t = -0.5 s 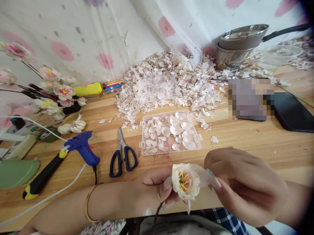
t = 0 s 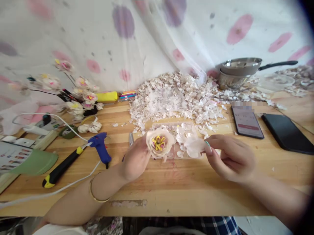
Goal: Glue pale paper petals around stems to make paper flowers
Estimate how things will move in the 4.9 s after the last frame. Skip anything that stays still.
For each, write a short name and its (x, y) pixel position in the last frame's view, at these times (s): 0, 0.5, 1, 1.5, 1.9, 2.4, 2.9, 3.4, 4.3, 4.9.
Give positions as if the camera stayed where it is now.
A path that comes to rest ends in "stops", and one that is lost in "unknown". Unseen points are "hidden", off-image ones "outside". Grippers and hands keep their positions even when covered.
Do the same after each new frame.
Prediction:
pale flower with yellow center on a stem: (159, 142) (159, 78) (185, 91) hidden hidden hidden (200, 64) (197, 58) (187, 73) (184, 72)
thin pale petal: (195, 148) hidden hidden hidden hidden hidden (225, 57) hidden (206, 66) (200, 68)

